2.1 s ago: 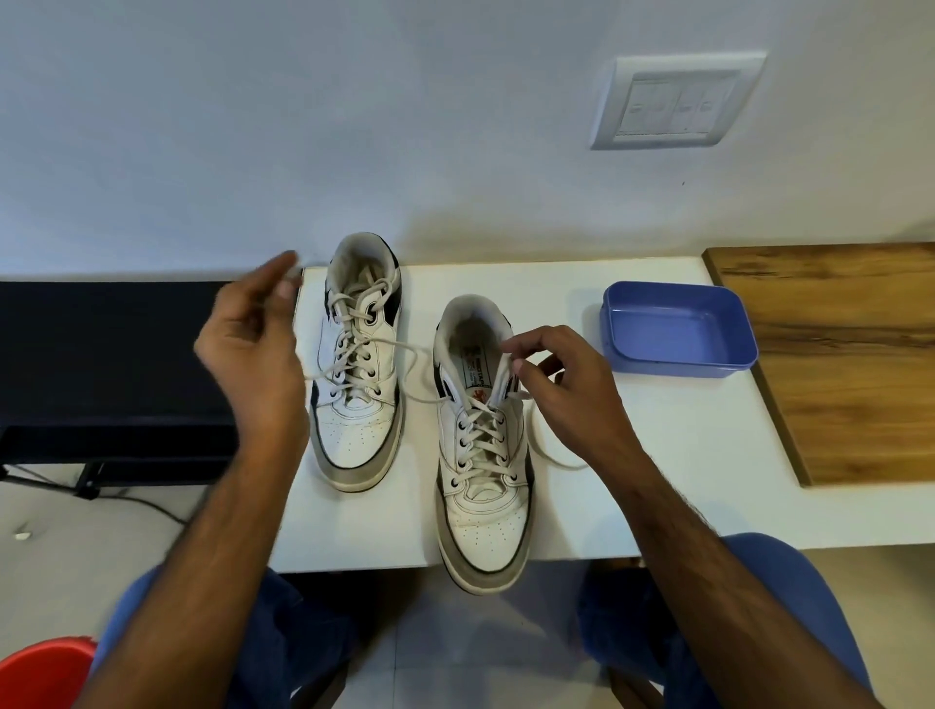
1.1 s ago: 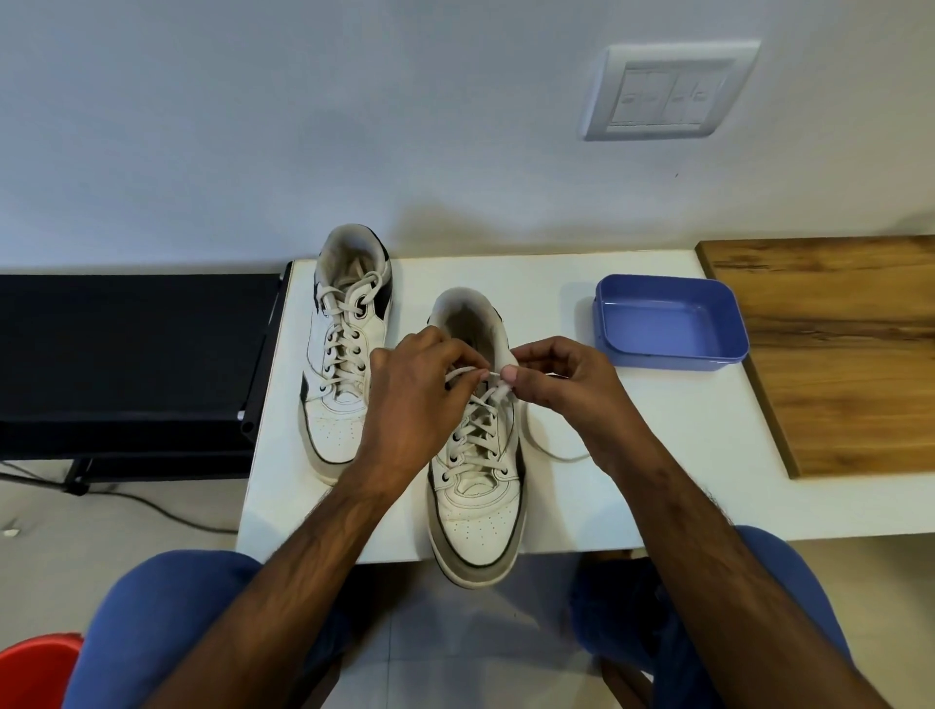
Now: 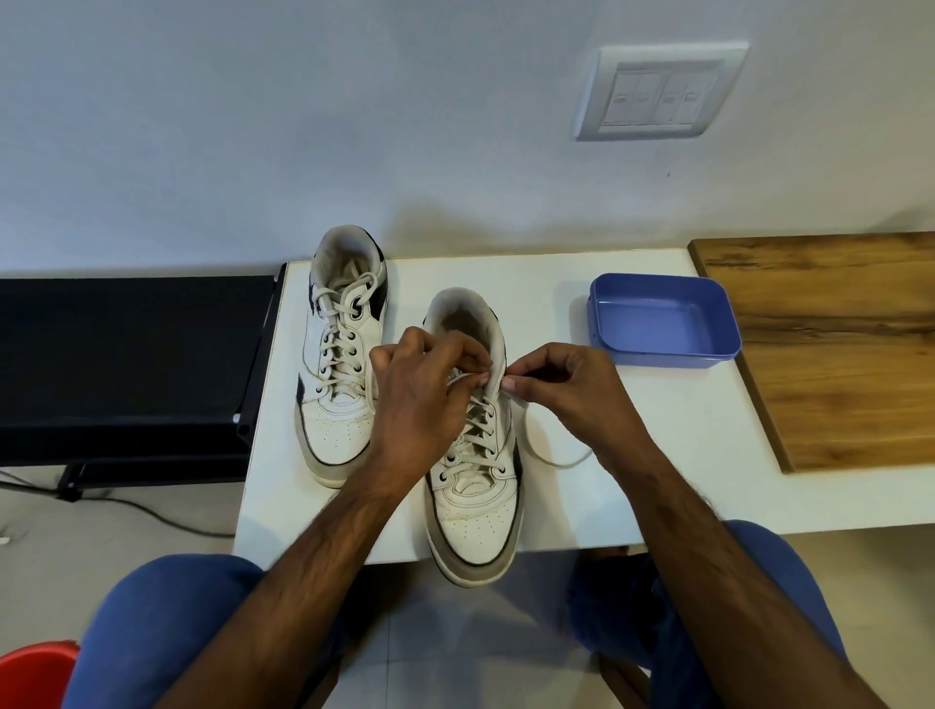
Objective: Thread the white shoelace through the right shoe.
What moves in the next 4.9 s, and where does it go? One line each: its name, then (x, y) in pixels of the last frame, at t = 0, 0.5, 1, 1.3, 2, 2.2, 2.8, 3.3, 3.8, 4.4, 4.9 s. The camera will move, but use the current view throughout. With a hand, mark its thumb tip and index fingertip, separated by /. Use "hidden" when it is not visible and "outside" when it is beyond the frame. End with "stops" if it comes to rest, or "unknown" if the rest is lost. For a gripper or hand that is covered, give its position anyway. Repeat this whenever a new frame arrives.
white shoelace: (478, 421) (497, 400) (493, 403) (487, 399) (474, 412) (472, 412) (503, 396) (520, 404) (484, 418) (483, 429) (472, 419)
left hand: (477, 374)/(479, 358) (502, 405)/(507, 364) (501, 411)/(500, 347) (502, 417)/(499, 348) (456, 354)/(493, 345) (453, 352)/(494, 347) (494, 409)/(506, 368) (532, 384)/(520, 377) (476, 423)/(447, 437) (465, 369)/(472, 343) (424, 364)/(441, 338)
right hand: (504, 385)/(510, 376) (527, 375)/(529, 378) (533, 353)/(541, 366) (544, 347)/(543, 350) (496, 379)/(507, 376) (510, 368)/(518, 369) (581, 311)/(601, 339) (572, 307)/(560, 323) (630, 285)/(632, 319) (480, 380)/(468, 382) (497, 359)/(483, 345)

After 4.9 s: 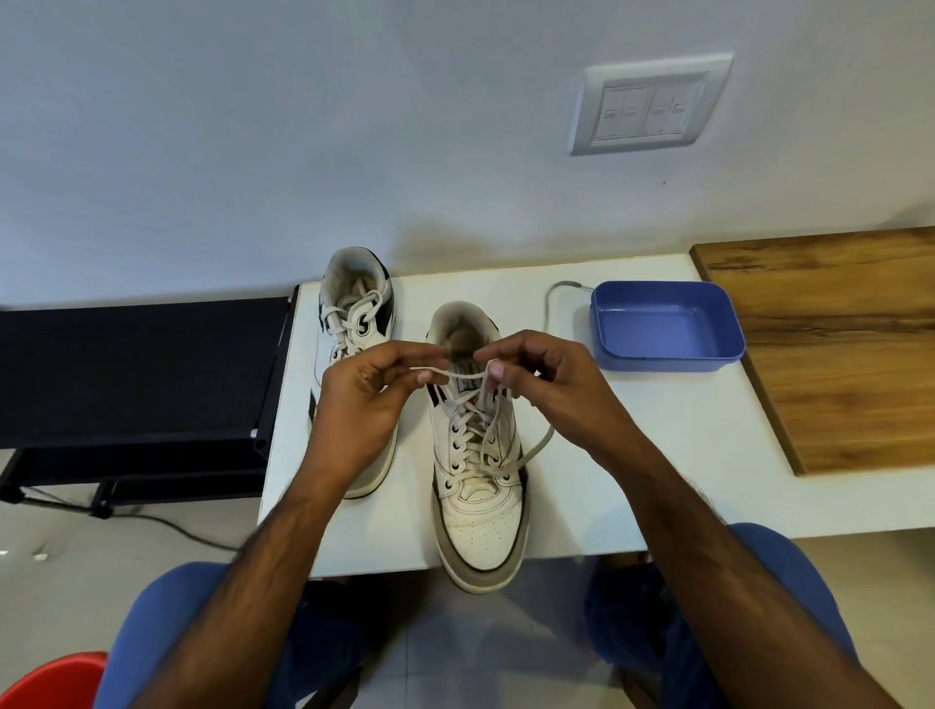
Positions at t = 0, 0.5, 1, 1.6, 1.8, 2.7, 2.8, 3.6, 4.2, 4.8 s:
left hand: (426, 375)/(441, 350) (446, 370)/(459, 333) (428, 395)/(437, 381) (429, 395)/(436, 382) (437, 399)/(425, 360) (397, 368)/(399, 385) (381, 361)/(383, 381) (372, 328)/(367, 365) (346, 323)/(344, 352) (446, 385)/(429, 408)
right hand: (495, 368)/(482, 355) (479, 375)/(467, 361) (462, 374)/(462, 367) (460, 409)/(463, 385) (462, 388)/(458, 378) (476, 389)/(462, 356) (477, 388)/(464, 357) (469, 393)/(456, 364) (468, 395)/(454, 367) (497, 392)/(502, 368)

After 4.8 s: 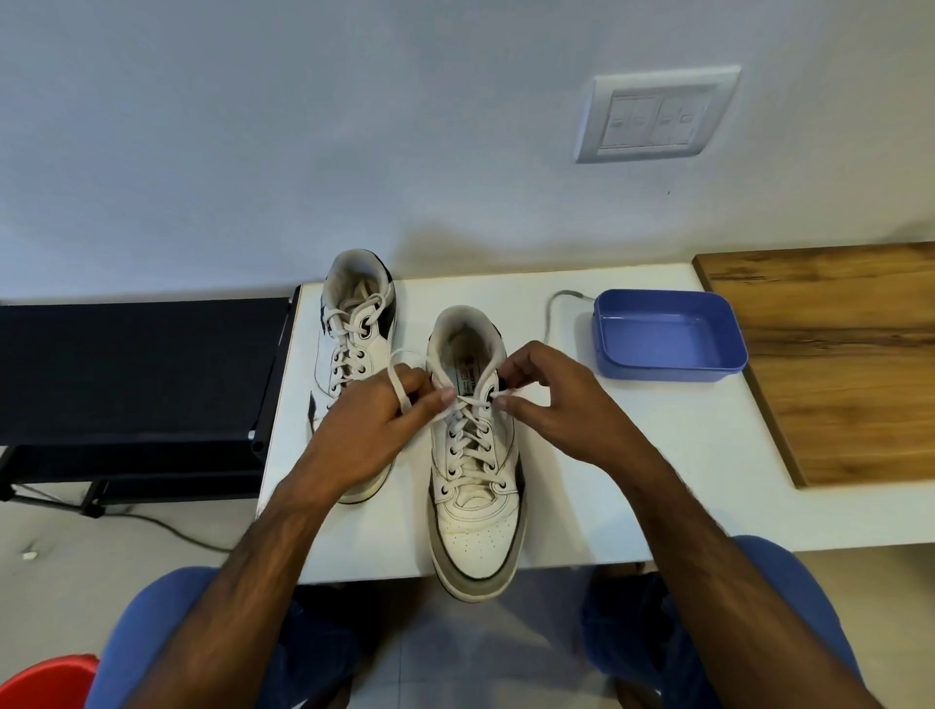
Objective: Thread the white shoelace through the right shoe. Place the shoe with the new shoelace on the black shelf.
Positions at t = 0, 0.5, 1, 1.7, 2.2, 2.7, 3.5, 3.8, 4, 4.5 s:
white sneaker with black trim: (473, 455) (474, 459) (474, 459) (474, 459) (474, 459) (474, 459) (474, 463) (476, 462) (477, 466) (440, 447)
white sneaker with black trim: (351, 365) (351, 365) (351, 365) (351, 365) (351, 365) (351, 365) (351, 365) (351, 365) (335, 365) (371, 341)
white shoelace: (469, 431) (470, 430) (475, 441) (471, 465) (464, 420) (474, 417) (470, 425) (474, 449) (476, 455) hidden
left hand: (449, 391)/(431, 413) (432, 393)/(422, 418) (404, 312)/(413, 332) (468, 255)/(469, 234) (396, 221)/(414, 224) (432, 297)/(450, 295) (434, 338)/(437, 344) (512, 348)/(485, 353) (510, 352)/(475, 345) (476, 384)/(486, 361)
right hand: (499, 399)/(505, 375) (516, 385)/(508, 388) (525, 289)/(513, 321) (473, 105)/(435, 93) (460, 288)/(428, 298) (466, 323)/(454, 349) (481, 328)/(465, 333) (495, 267)/(452, 272) (435, 273)/(380, 285) (472, 280)/(471, 293)

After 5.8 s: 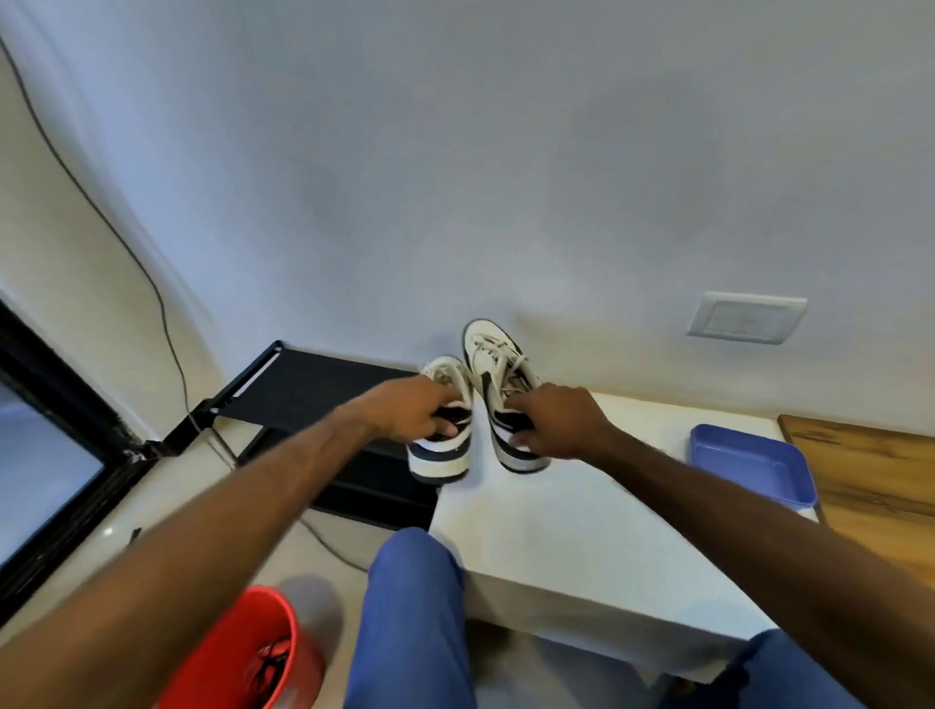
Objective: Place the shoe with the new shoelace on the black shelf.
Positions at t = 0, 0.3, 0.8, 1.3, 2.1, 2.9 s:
white sneaker with black trim: (441, 418) (276, 440) (223, 524) (218, 542) (333, 464) (345, 461)
white sneaker with black trim: (503, 389) (320, 408) (260, 486) (251, 523) (350, 464) (363, 462)
white shoelace: (449, 379) (277, 392) (231, 489) (226, 507) hidden hidden
left hand: (454, 428)/(457, 408) (290, 456)/(292, 439) (231, 552)/(242, 537) (228, 565)/(241, 548) (329, 486)/(346, 473) (354, 495)/(357, 466)
right hand: (514, 440)/(519, 423) (329, 457)/(339, 428) (261, 552)/(275, 531) (253, 567)/(274, 542) (377, 484)/(384, 477) (381, 487)/(390, 478)

